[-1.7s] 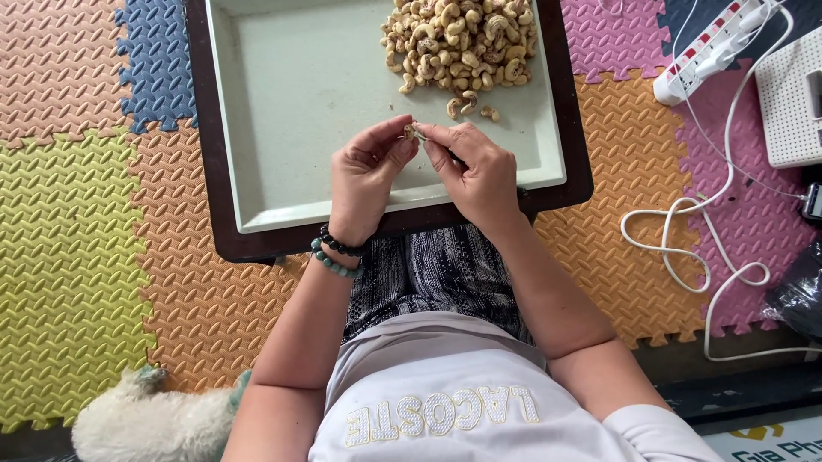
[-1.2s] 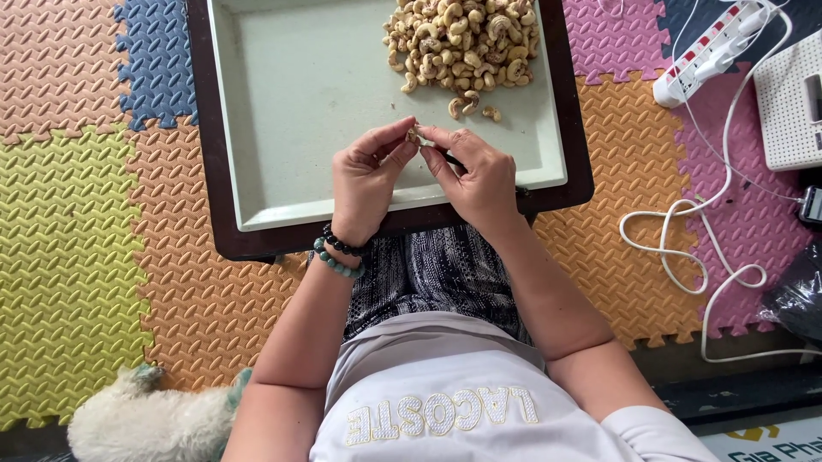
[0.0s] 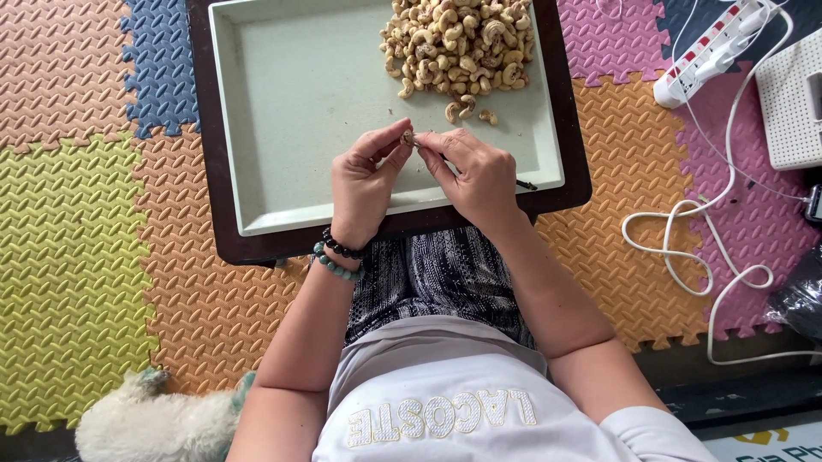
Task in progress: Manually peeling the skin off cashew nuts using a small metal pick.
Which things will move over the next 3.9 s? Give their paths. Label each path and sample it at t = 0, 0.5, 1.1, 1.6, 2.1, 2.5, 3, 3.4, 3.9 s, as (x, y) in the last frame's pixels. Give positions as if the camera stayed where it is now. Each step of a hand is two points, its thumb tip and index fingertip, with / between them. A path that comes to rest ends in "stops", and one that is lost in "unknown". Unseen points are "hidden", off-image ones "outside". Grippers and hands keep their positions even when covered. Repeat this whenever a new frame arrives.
right hand: (424, 147)/(415, 141) (424, 148)/(415, 142) (424, 146)/(412, 140) (421, 146)/(413, 132) (427, 145)/(417, 132) (427, 142)/(419, 130) (425, 141)/(417, 131) (431, 134)/(422, 125) (425, 142)/(417, 136)

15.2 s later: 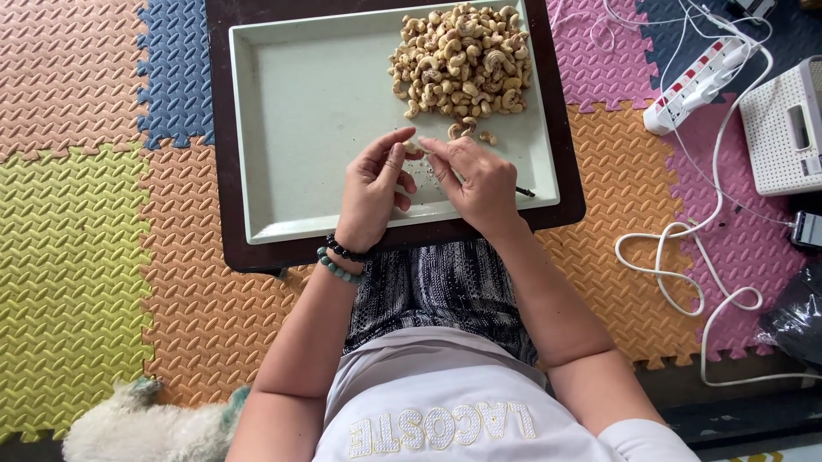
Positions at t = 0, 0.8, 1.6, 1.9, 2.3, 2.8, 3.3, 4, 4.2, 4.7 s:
cashew nut: (411, 148) hidden (278, 104) stops
black-handled metal pick: (471, 172) (546, 153) (535, 158) (474, 168) (460, 163) (457, 169) (456, 174) (464, 177) stops
cashew nut: (455, 130) (455, 130) (430, 131) (421, 131) (412, 135) (404, 144) (403, 149) (412, 144) stops
left hand: (398, 145)/(408, 129) (301, 98)/(299, 93) (453, 128)/(444, 117) (414, 128)/(412, 116) (405, 148)/(400, 122) (402, 152)/(399, 130) (400, 158)/(395, 137) (410, 158)/(403, 130) stops
right hand: (431, 157)/(423, 146) (506, 141)/(504, 104) (503, 132)/(496, 117) (438, 148)/(434, 130) (419, 144)/(411, 131) (414, 157)/(408, 139) (412, 164)/(408, 143) (420, 159)/(415, 142) stops

